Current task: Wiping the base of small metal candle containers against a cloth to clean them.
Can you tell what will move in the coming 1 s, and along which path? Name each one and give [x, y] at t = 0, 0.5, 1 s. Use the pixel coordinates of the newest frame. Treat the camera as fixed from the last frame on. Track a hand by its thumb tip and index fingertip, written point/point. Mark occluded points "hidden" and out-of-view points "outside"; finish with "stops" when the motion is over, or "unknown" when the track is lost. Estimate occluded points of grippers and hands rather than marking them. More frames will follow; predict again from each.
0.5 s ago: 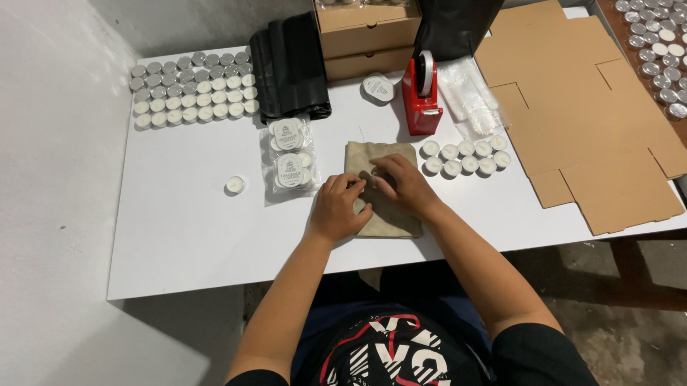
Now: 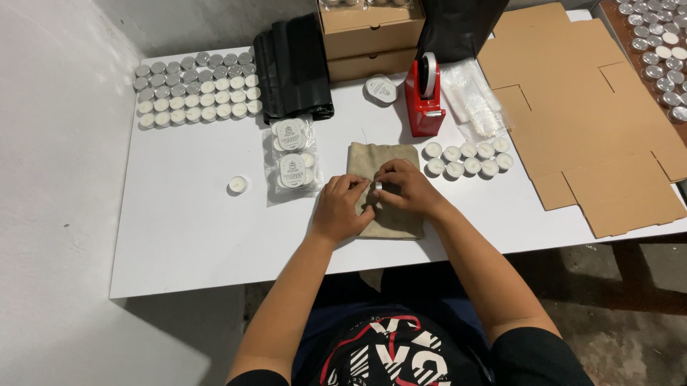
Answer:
right hand: [374, 194]/[377, 183] [373, 198]/[377, 185] [375, 188]/[375, 168]

